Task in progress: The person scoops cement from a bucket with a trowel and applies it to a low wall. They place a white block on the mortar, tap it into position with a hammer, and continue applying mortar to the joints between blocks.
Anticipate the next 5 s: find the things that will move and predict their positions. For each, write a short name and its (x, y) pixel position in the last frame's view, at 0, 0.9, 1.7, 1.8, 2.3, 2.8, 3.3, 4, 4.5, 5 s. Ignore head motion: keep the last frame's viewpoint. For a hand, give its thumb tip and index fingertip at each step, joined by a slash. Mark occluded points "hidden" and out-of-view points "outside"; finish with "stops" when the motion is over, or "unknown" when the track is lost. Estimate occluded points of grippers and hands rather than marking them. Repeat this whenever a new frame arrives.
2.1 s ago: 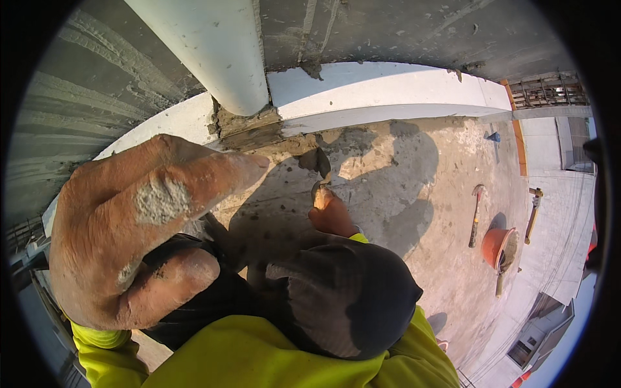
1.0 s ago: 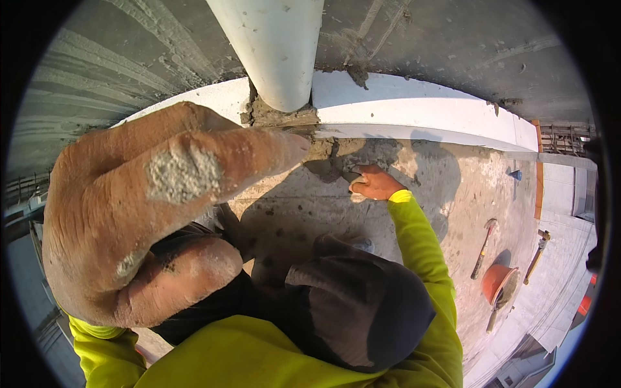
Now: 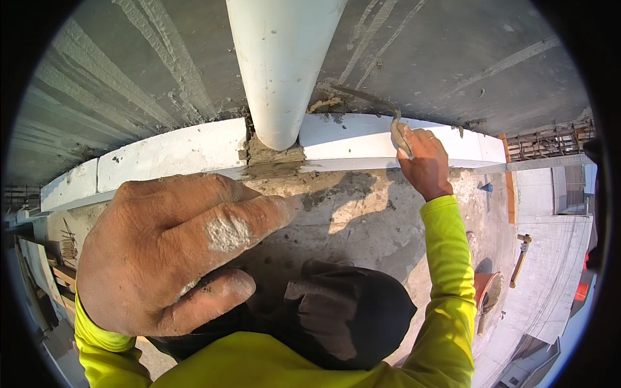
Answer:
steel masonry trowel: (386, 110) (335, 207) (424, 197) (435, 195) (455, 179) (464, 181) (446, 180) (433, 181) (415, 192) (381, 186)
left hand: (247, 284)/(265, 213) (260, 281)/(261, 193) (246, 192)/(247, 137) (192, 114)/(200, 84) (109, 69)/(115, 64) (82, 87)/(98, 88) (99, 80)/(108, 90) (72, 92)/(85, 69) (74, 84)/(89, 65) (93, 90)/(109, 61)
right hand: (401, 154)/(402, 128) (342, 224)/(340, 208) (414, 206)/(410, 212) (423, 203)/(418, 210) (446, 183)/(447, 187) (459, 188)/(456, 189) (440, 190)/(439, 192) (427, 194)/(427, 197) (400, 206)/(400, 209) (362, 197)/(367, 200)

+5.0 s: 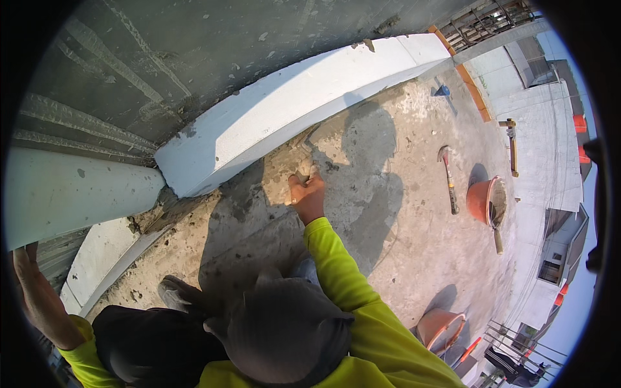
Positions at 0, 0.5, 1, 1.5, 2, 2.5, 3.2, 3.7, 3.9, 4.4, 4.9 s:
steel masonry trowel: (309, 153) (298, 171) (280, 192) (289, 208) (260, 191) (257, 188) (275, 183) (258, 188) (265, 185) (293, 158) (320, 149)
right hand: (292, 177)/(302, 175) (284, 205)/(293, 194) (277, 223)/(283, 211) (308, 230)/(306, 213) (270, 192)/(271, 173) (274, 194)/(271, 175) (298, 217)/(297, 199) (267, 199)/(263, 184) (276, 204)/(273, 188) (306, 178)/(303, 160) (325, 162)/(319, 147)

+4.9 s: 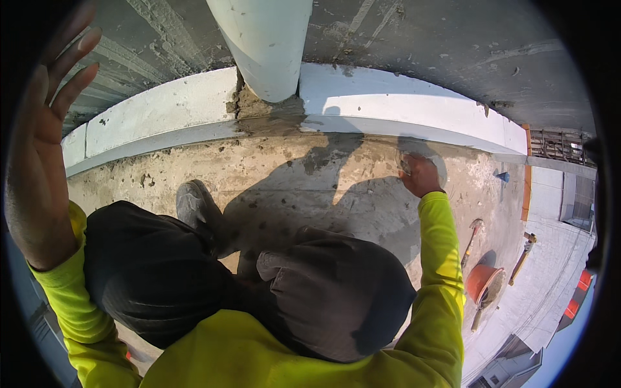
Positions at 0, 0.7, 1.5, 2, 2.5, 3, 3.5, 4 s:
steel masonry trowel: (404, 158) (412, 180) (331, 181) (377, 166) (349, 175) (330, 176) (332, 170) (350, 174)
right hand: (401, 171)/(404, 157) (392, 183)/(395, 189) (310, 194)/(323, 188) (352, 176)/(361, 178) (319, 190)/(332, 184) (318, 210)/(327, 202) (336, 184)/(342, 177) (370, 193)/(368, 179)

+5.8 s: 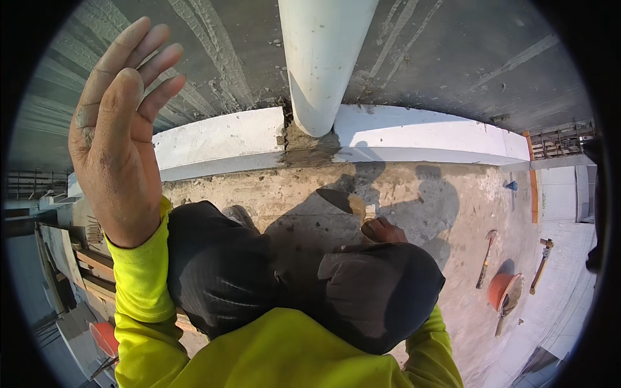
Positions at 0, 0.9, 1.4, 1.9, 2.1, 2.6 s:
steel masonry trowel: (355, 208) (352, 157) (359, 182) (354, 166) (395, 149) (449, 128)
left hand: (111, 79)/(139, 27) (101, 131)/(112, 77) (110, 129)/(116, 77) (125, 112)/(131, 54) (159, 121)/(175, 52) (278, 251)/(309, 209)
right hand: (370, 244)/(369, 229) (370, 194)/(370, 169) (366, 208)/(365, 190) (363, 195)/(365, 177) (386, 188)/(391, 172) (429, 167)/(441, 156)

